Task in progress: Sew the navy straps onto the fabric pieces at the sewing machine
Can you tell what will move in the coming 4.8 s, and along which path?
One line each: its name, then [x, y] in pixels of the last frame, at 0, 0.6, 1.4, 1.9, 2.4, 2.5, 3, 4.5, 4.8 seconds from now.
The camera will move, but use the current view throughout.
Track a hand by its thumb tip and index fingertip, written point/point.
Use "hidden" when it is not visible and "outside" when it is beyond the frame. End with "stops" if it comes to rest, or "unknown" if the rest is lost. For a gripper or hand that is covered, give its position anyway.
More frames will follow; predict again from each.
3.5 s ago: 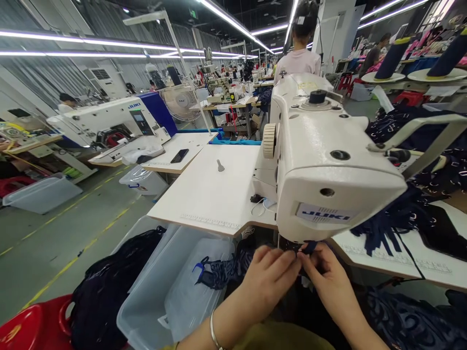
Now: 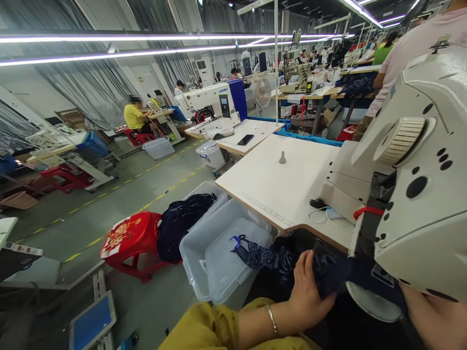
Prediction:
navy patterned lace fabric piece: [343, 277] [306, 272] [278, 254] stops
navy patterned lace fabric piece: hidden hidden outside outside [382, 340] [361, 328] outside [390, 324] [392, 325]
navy strap with metal slider: [381, 277] outside hidden hidden hidden hidden hidden hidden hidden
left hand: [335, 295]/[318, 257] [268, 243]/[266, 238] outside [411, 338]/[411, 346] [317, 246]/[319, 258] [305, 241]/[307, 261] [377, 327]/[375, 332] [374, 314]/[379, 285] [372, 313]/[381, 288]

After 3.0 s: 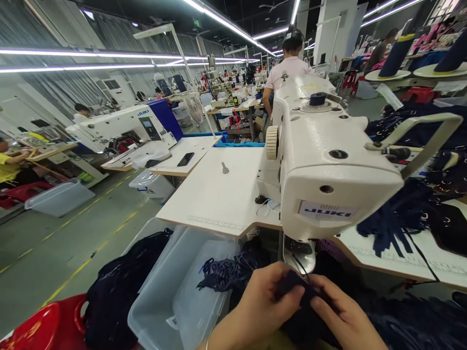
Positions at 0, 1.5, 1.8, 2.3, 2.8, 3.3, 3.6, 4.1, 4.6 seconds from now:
navy patterned lace fabric piece: [306, 311] [314, 276] [315, 277] [316, 277] [315, 278] [317, 280] [322, 282] [296, 286] [308, 288]
left hand: [300, 288]/[301, 292] [305, 276]/[301, 251] [304, 276]/[303, 252] [304, 275]/[303, 252] [305, 275]/[298, 251] [305, 274]/[300, 252] [308, 274]/[300, 255] [262, 257]/[277, 249] [287, 277]/[301, 254]
right hand: [309, 297]/[298, 286] [312, 245]/[307, 246] [313, 244]/[308, 246] [313, 245]/[310, 251] [312, 246]/[308, 250] [318, 259]/[313, 259] [339, 273]/[335, 271] [304, 250]/[307, 259] [313, 241]/[312, 239]

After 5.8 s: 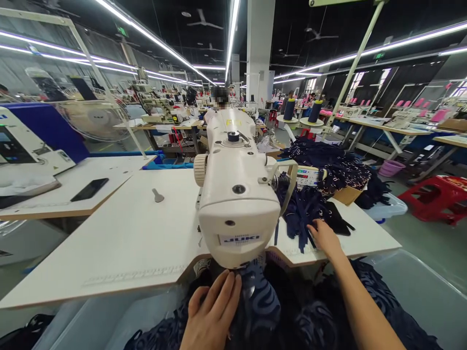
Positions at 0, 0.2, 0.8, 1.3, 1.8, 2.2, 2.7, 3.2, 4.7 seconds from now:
navy patterned lace fabric piece: [257, 303] [258, 303] [247, 307] [261, 319] [258, 320] [259, 320] [259, 318] [266, 302] [262, 301]
navy strap with metal slider: hidden hidden [307, 235] [275, 260] [258, 265] [258, 267] [257, 269] hidden hidden
left hand: [213, 315]/[242, 278] [218, 311]/[245, 277] [228, 325]/[234, 313] [251, 308]/[251, 299] [245, 317]/[253, 294] [241, 318]/[255, 295] [245, 309]/[255, 290] [253, 307]/[253, 280] [257, 301]/[248, 278]
right hand: [308, 222]/[309, 222] [308, 227]/[310, 224] [305, 231]/[310, 235] [271, 255]/[271, 258] [253, 263]/[255, 264] [252, 262]/[253, 258] [252, 261]/[251, 248] [248, 246]/[247, 245] unknown

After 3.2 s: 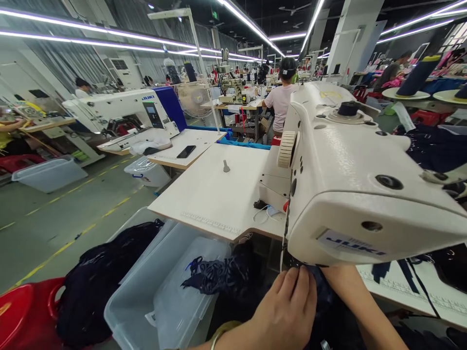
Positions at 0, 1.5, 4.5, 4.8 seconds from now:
navy patterned lace fabric piece: [325, 306] [323, 304] [233, 292] [301, 336]
navy strap with metal slider: hidden hidden [192, 257] [294, 298]
left hand: [310, 303]/[313, 278] [315, 299]/[307, 272] [193, 254]/[201, 253] [296, 302]/[301, 298]

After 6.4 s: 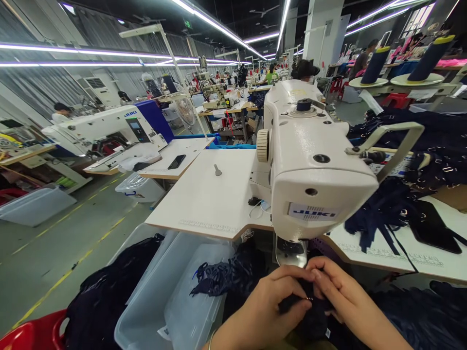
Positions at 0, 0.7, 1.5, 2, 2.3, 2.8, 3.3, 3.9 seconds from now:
navy patterned lace fabric piece: [312, 323] [302, 314] [308, 317] [302, 307] [302, 301] [309, 294] [311, 290] [313, 286]
navy strap with metal slider: [309, 288] [325, 276] [346, 303] [312, 254] [304, 249] [302, 248] hidden hidden
left hand: [309, 308]/[313, 310] [304, 284]/[295, 283] [302, 295]/[308, 297] [294, 280]/[286, 269] [291, 281]/[292, 267] [291, 278]/[302, 265] [295, 270]/[297, 252] [294, 269]/[298, 251]
right hand: [317, 269]/[307, 272] [311, 299]/[308, 276] [317, 295]/[317, 300] [301, 264]/[298, 265] [300, 252]/[305, 257] [304, 239]/[301, 236] [299, 232]/[298, 230] [296, 228]/[297, 231]

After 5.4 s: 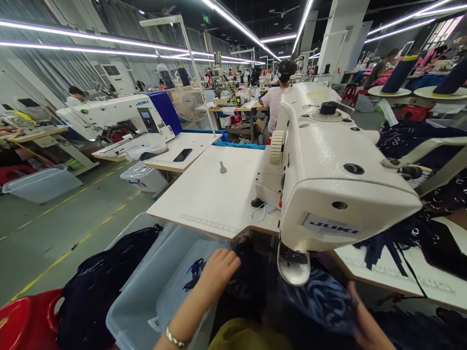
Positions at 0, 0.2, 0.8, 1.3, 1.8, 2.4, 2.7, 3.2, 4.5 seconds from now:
navy patterned lace fabric piece: [310, 303] [300, 309] [308, 312] [309, 316] [293, 306] [307, 305] [310, 302] [311, 301] [318, 300]
left hand: [237, 265]/[239, 273] [234, 268]/[239, 271] [298, 314]/[293, 316] [314, 334]/[302, 300] [283, 263]/[280, 263] [293, 277]/[306, 268] [291, 274]/[300, 258] [290, 274]/[300, 257] [311, 291]/[305, 259]
right hand: [337, 287]/[327, 309] [345, 294]/[343, 309] [316, 282]/[310, 283] [316, 286]/[307, 281] [304, 266]/[301, 266] [308, 247]/[309, 257] [308, 245]/[301, 239] [307, 243]/[302, 236] [308, 245]/[299, 243]

